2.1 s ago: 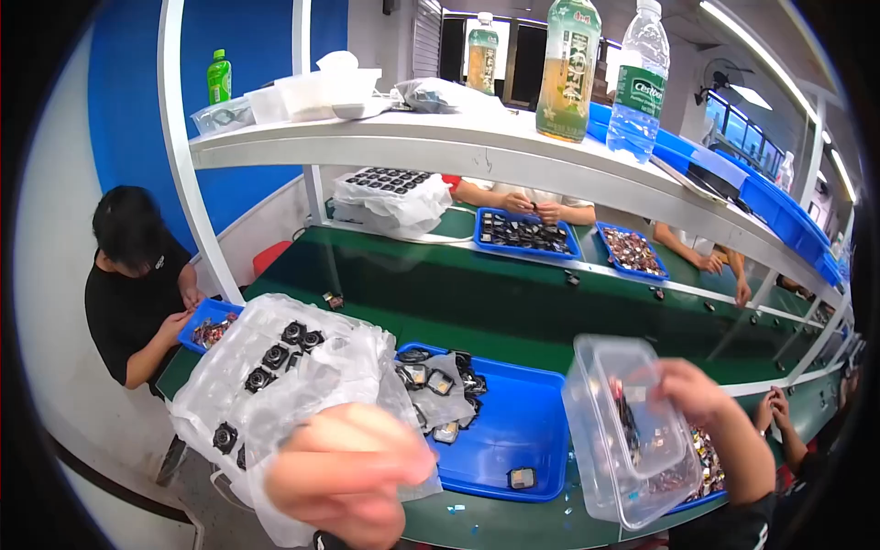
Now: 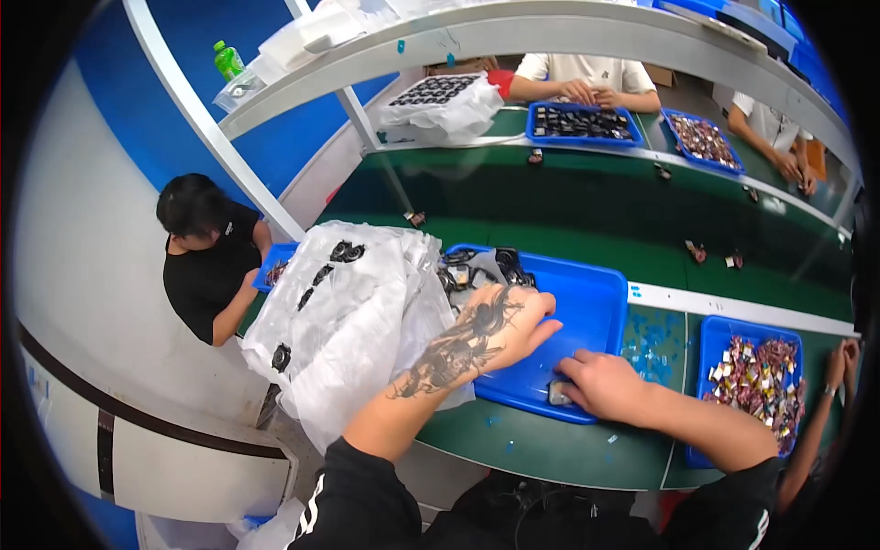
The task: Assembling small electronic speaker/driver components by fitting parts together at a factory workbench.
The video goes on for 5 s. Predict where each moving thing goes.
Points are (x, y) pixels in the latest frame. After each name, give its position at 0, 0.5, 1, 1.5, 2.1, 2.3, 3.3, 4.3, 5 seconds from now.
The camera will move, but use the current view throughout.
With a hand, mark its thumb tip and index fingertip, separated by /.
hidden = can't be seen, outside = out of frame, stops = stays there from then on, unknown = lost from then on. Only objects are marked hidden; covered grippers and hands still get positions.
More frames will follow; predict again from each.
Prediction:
black watch housing: (561, 393) (668, 349) (655, 362) (653, 353) (658, 371) (658, 367) (663, 343) (680, 350) (682, 358)
red circuit board with battery and speaker: hidden hidden hidden (744, 372) (682, 391) (671, 405) (684, 379) (670, 381) (667, 387)
left hand: (554, 325)/(544, 311) (665, 343)/(665, 327) (651, 363)/(659, 349) (656, 360)/(663, 347) (672, 400)/(672, 392) (672, 396)/(673, 386) (656, 361)/(672, 324) (668, 369)/(679, 344) (665, 377)/(682, 350)
right hand: (566, 389)/(569, 376) (675, 357)/(672, 353) (747, 366)/(752, 364) (745, 364)/(750, 361) (689, 383)/(696, 379) (687, 382)/(695, 376) (693, 379)/(698, 366) (679, 367)/(685, 357) (681, 372)/(694, 369)

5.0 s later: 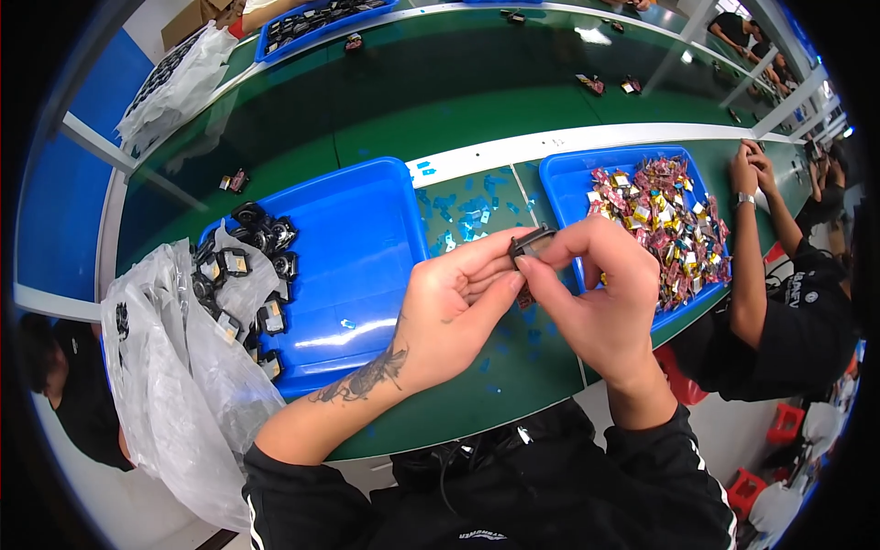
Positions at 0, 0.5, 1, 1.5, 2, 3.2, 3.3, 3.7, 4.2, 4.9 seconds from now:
black watch housing: (532, 246) (534, 247) (526, 229) (532, 263) (538, 278) (549, 255) (546, 259) (493, 253) (420, 103) (524, 88)
red circuit board with battery and speaker: (527, 293) (525, 294) (519, 271) (539, 300) (540, 322) (544, 281) (541, 282) (489, 282) (413, 107) (519, 85)
left hand: (518, 279)/(529, 229) (509, 270)/(518, 226) (495, 260)/(492, 194) (505, 293)/(529, 264) (515, 314)/(534, 290) (536, 305)/(542, 253) (531, 303)/(538, 250) (521, 283)/(517, 204) (347, 220)/(332, 201) (247, 275)/(226, 257)
right hand: (540, 263)/(558, 256) (523, 251)/(552, 221) (517, 288)/(533, 268) (549, 315)/(562, 293) (548, 316)/(556, 309) (541, 289)/(580, 273) (541, 287)/(582, 262) (536, 275)/(549, 229) (486, 106)/(486, 86) (582, 129)/(583, 125)

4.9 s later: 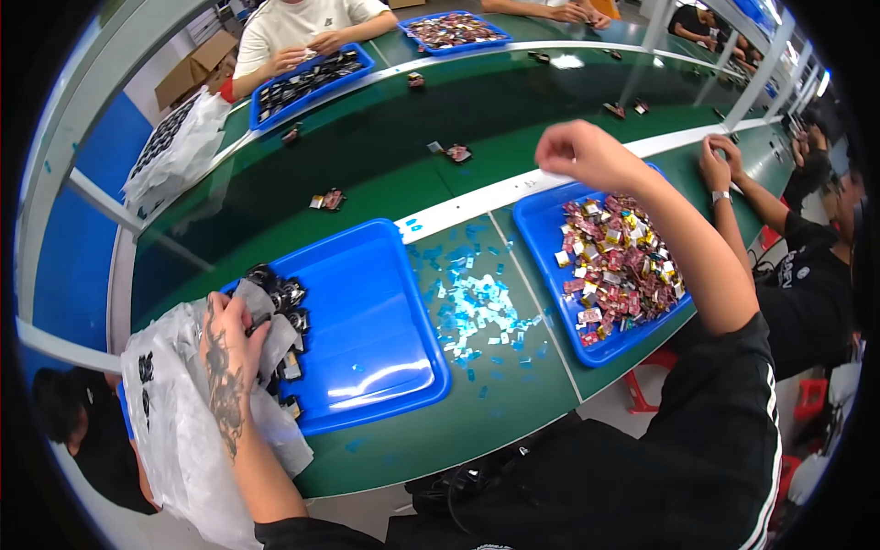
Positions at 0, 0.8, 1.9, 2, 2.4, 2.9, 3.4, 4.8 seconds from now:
black watch housing: hidden (460, 280) (472, 310) (475, 313) (429, 274) (444, 288) (467, 300) (494, 299)
red circuit board with battery and speaker: hidden (543, 308) (504, 350) (504, 351) (458, 314) (480, 316) (505, 315) (500, 336)
left hand: (262, 329)/(243, 314) (487, 305)/(497, 282) (505, 329)/(508, 332) (505, 333)/(510, 336) (453, 284)/(462, 282) (474, 304)/(475, 303) (478, 304)/(491, 284) (482, 327)/(493, 276)
right hand: (547, 168)/(548, 164) (575, 284)/(568, 278) (515, 314)/(502, 294) (518, 318)/(503, 294) (526, 312)/(519, 293) (521, 301)/(514, 283) (537, 312)/(542, 295) (497, 308)/(526, 298)

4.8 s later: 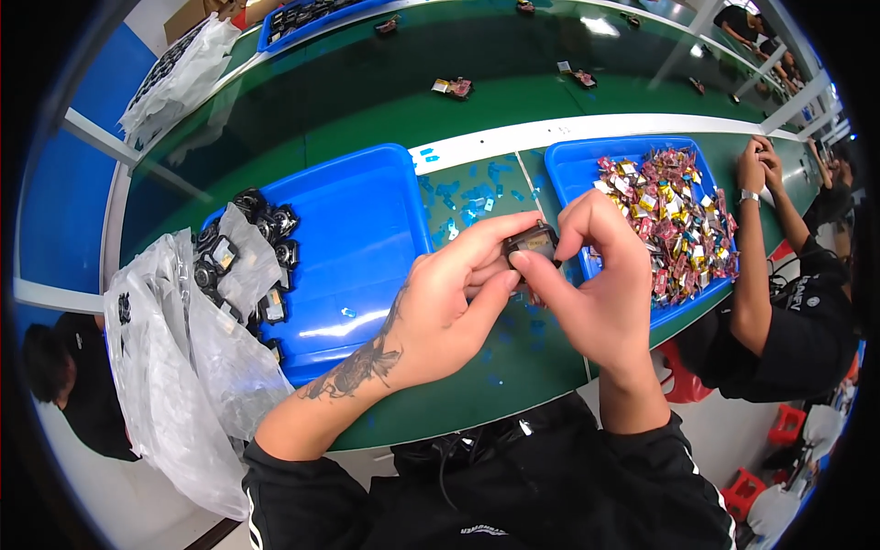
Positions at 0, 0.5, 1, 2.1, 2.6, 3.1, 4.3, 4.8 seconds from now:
black watch housing: (531, 246) (515, 230) (510, 269) (512, 262) (517, 269) (497, 245) (522, 79) (522, 79)
red circuit board with battery and speaker: (532, 291) (535, 281) (546, 289) (534, 271) (533, 276) (509, 243) (521, 74) (521, 74)
black watch housing: hidden hidden hidden hidden hidden hidden (333, 315) (444, 240)
left hand: (512, 278)/(532, 219) (505, 275)/(538, 244) (520, 297)/(524, 288) (516, 283)/(507, 231) (524, 279)/(509, 230) (499, 260)/(481, 202) (330, 324)/(322, 296) (447, 229)/(437, 209)
right hand: (532, 258)/(570, 250) (555, 287)/(561, 268) (556, 290)/(562, 283) (536, 281)/(561, 227) (551, 260)/(554, 190) (529, 253)/(530, 188) (668, 205)/(671, 198) (610, 205)/(612, 195)

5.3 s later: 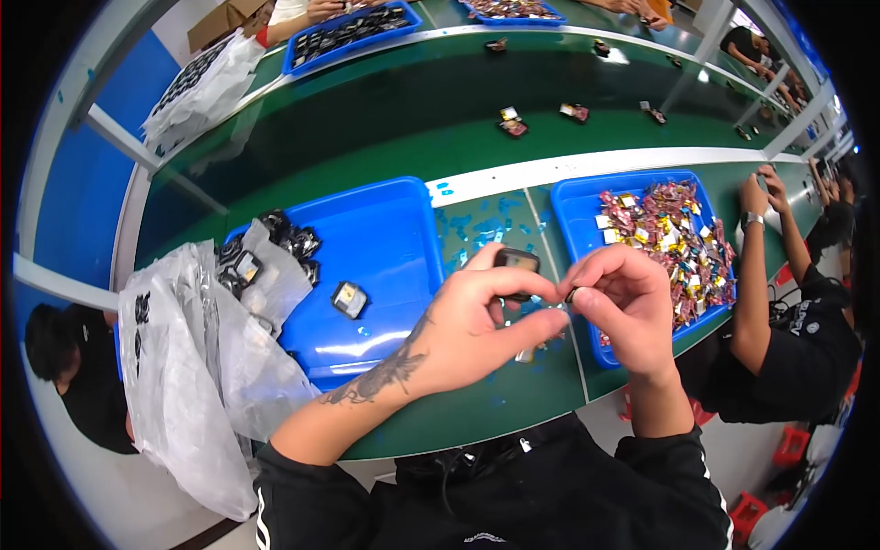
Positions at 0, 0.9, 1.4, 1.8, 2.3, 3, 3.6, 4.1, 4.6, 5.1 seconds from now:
black watch housing: (516, 271) (509, 279) (506, 283) (506, 283) (490, 270) (521, 263) (530, 268) (536, 278) (524, 266) (524, 286)
red circuit board with battery and speaker: (547, 334) (535, 314) (543, 315) (543, 310) (537, 293) (525, 295) (528, 311) (529, 324) (556, 303) (554, 314)
left hand: (550, 321)/(550, 298) (527, 315)/(531, 302) (532, 314)/(533, 301) (530, 314)/(532, 298) (524, 293)/(528, 295) (513, 292)/(523, 227) (516, 305)/(528, 242) (518, 305)/(534, 245) (505, 305)/(540, 281) (515, 314)/(537, 293)
right hand: (573, 296)/(574, 281) (546, 298)/(559, 274) (564, 286)/(569, 262) (549, 291)/(559, 284) (569, 278)/(559, 266) (548, 294)/(548, 279) (535, 287)/(537, 279) (529, 289)/(565, 288) (544, 312)/(560, 270) (570, 308)/(571, 296)

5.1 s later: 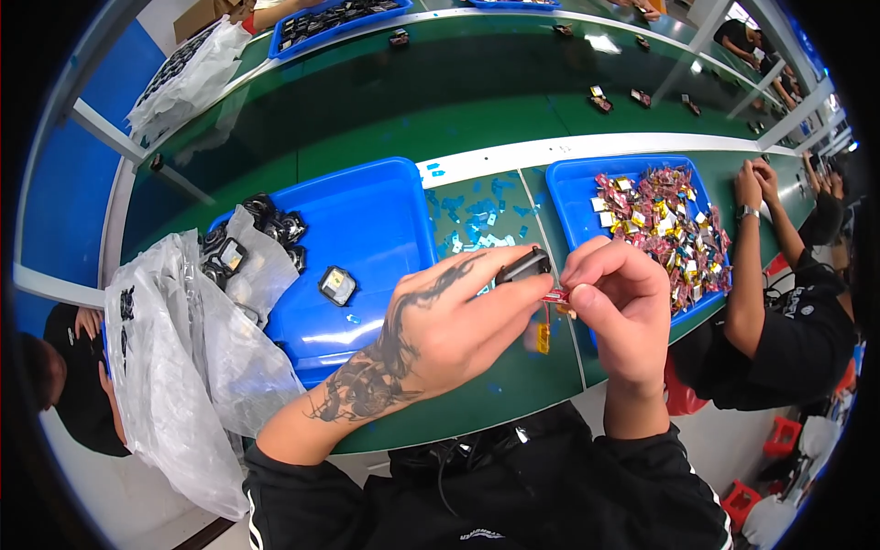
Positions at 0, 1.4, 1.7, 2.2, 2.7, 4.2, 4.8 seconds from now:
black watch housing: (524, 268) (519, 263) (527, 269) (530, 272) (524, 272) (537, 112) (537, 112)
red circuit board with battery and speaker: (555, 298) (534, 281) (536, 280) (538, 278) (521, 278) (534, 108) (534, 108)
black watch housing: (337, 286) (337, 286) (337, 286) (337, 286) (337, 286) (478, 262) (472, 242)
left hand: (514, 297)/(538, 276) (519, 289)/(533, 238) (522, 292)/(538, 241) (523, 296)/(538, 246) (521, 292)/(510, 212) (484, 253)/(504, 259) (467, 250)/(469, 217)
right hand: (573, 291)/(574, 279) (543, 287)/(569, 208) (546, 287)/(567, 202) (545, 289)/(557, 212) (528, 286)/(542, 235) (586, 261)/(590, 249) (667, 257)/(667, 251)

